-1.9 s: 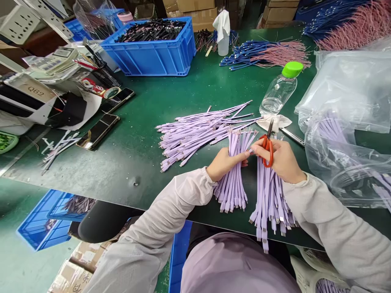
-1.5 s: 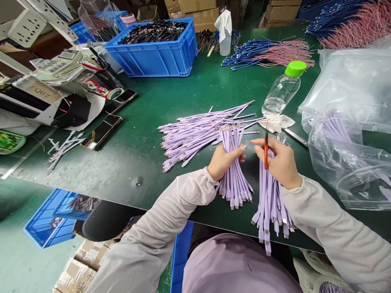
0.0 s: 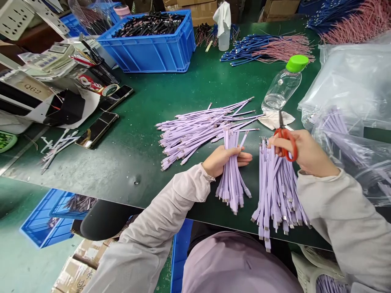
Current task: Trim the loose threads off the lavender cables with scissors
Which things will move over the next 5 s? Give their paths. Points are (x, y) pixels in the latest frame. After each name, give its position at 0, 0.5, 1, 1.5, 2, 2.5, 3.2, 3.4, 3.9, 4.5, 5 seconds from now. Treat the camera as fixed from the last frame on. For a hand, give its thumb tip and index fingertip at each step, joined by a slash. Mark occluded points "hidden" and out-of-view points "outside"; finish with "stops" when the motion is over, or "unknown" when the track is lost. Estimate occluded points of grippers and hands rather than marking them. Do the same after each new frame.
red-handled scissors: (284, 140) (276, 143) (275, 145) (275, 143) (275, 143) (271, 145) (273, 144) (275, 141) (283, 137) (272, 145) (276, 143)
left hand: (242, 148)/(245, 149) (250, 153)/(248, 152) (249, 154)/(248, 153) (249, 150)/(247, 151) (248, 149)/(249, 146) (248, 149)/(248, 149) (249, 151)/(247, 151) (249, 152)/(247, 151) (249, 148)/(247, 147) (250, 149)/(246, 151) (254, 152)/(252, 150)
right hand: (270, 139)/(278, 147) (259, 146)/(259, 145) (266, 140)/(258, 133) (269, 140)/(261, 134) (264, 140)/(260, 128) (265, 140)/(257, 133) (268, 139)/(260, 135) (267, 139)/(260, 131) (268, 137)/(263, 134) (265, 140)/(256, 136) (258, 143)/(254, 142)

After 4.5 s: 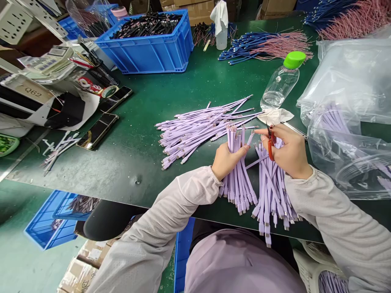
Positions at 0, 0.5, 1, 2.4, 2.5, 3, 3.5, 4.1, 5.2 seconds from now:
red-handled scissors: (271, 142) (274, 139) (268, 138) (268, 135) (273, 135) (271, 139) (276, 135) (267, 140) (269, 137)
left hand: (249, 147)/(245, 148) (253, 149)/(251, 147) (253, 146)/(251, 145) (247, 142)/(248, 145) (247, 141)/(249, 143) (253, 147)/(247, 149) (254, 149)/(248, 150) (248, 143)/(253, 142) (250, 147)/(248, 142)
right hand: (264, 137)/(254, 133) (257, 140)/(253, 139) (252, 140)/(254, 141) (269, 133)/(266, 134) (267, 133)/(264, 130) (262, 136)/(255, 130) (264, 134)/(258, 129) (259, 137)/(253, 129) (258, 138)/(260, 139)

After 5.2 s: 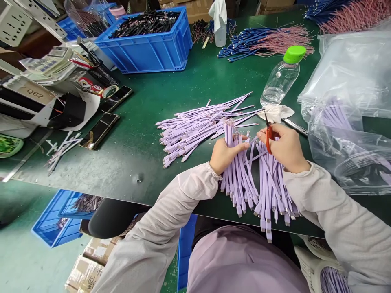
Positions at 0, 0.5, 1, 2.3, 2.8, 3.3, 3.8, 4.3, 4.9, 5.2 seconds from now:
red-handled scissors: (269, 133) (267, 139) (271, 137) (262, 143) (260, 144) (259, 144) (261, 142) (249, 151) (239, 159) (239, 161)
bunch of lavender cables: (236, 165) (236, 167) (238, 170) (239, 176) (236, 171) (235, 171) (237, 172) (232, 163) (210, 133) (199, 108)
left hand: (250, 144)/(248, 139) (252, 145)/(250, 148) (253, 146)/(251, 149) (254, 147)/(246, 148) (246, 139)/(240, 139) (248, 140)/(241, 140) (249, 143)/(245, 142) (230, 133)/(233, 132) (209, 114)/(212, 115) (212, 106)/(213, 103)
right hand: (258, 134)/(260, 136) (260, 135)/(251, 128) (260, 134)/(254, 131) (253, 140)/(255, 145) (256, 142)/(249, 132) (254, 141)/(249, 138) (253, 139)/(250, 139) (252, 147)/(245, 145) (243, 161)/(235, 161) (243, 162)/(239, 165)

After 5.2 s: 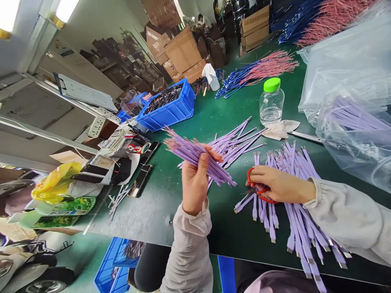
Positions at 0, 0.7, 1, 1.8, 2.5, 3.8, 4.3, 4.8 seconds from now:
red-handled scissors: (257, 186) (264, 176) (277, 156) (276, 158) (275, 158) (271, 162) stops
bunch of lavender cables: (200, 158) (233, 181) (244, 187) (246, 189) (247, 189) stops
left hand: (209, 155)/(210, 150) (241, 159)/(242, 157) (253, 164)/(249, 160) (256, 165)/(252, 164) (254, 163)/(255, 161) (256, 165)/(253, 164) stops
right hand: (261, 187)/(257, 191) (261, 179)/(256, 178) (266, 158)/(263, 152) (269, 157)/(262, 153) (271, 157)/(266, 155) (268, 162)/(261, 159) (268, 163)/(264, 162) (268, 162)/(261, 159)

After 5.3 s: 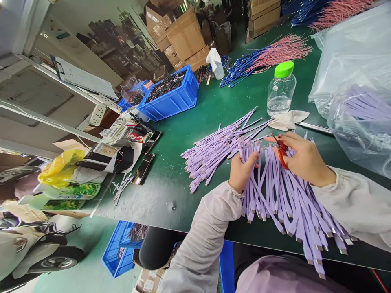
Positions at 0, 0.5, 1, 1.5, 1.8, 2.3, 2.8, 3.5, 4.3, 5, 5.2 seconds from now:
red-handled scissors: (281, 151) (282, 151) (279, 151) (278, 152) (281, 151) (281, 152) (279, 151) (281, 152) (279, 143) (286, 142) (285, 147)
right hand: (277, 149)/(269, 145) (277, 150)/(267, 144) (278, 149)/(268, 145) (276, 150)/(265, 145) (276, 149)/(267, 143) (277, 149)/(270, 149) (277, 149)/(267, 142) (278, 150)/(266, 144) (286, 143)/(281, 140) (285, 140)/(281, 136) (280, 145)/(272, 137)

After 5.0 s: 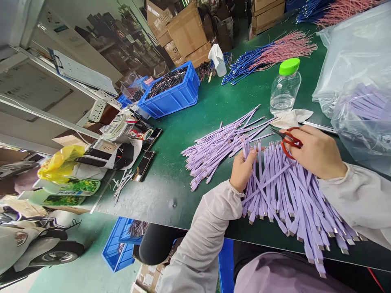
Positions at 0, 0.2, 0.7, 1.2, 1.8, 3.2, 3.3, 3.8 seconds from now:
red-handled scissors: (288, 142) (288, 146) (281, 152) (275, 155) (277, 145) (274, 147) stops
left hand: (258, 148)/(263, 151) (260, 151)/(261, 151) (261, 151)/(260, 156) (258, 149)/(256, 152) (250, 145)/(253, 152) stops
right hand: (287, 139)/(284, 135) (283, 144)/(274, 135) (276, 152)/(264, 143) (275, 153)/(264, 144) (285, 143)/(282, 141) (279, 143)/(278, 144) (280, 144)/(278, 144) (279, 145)/(275, 141)

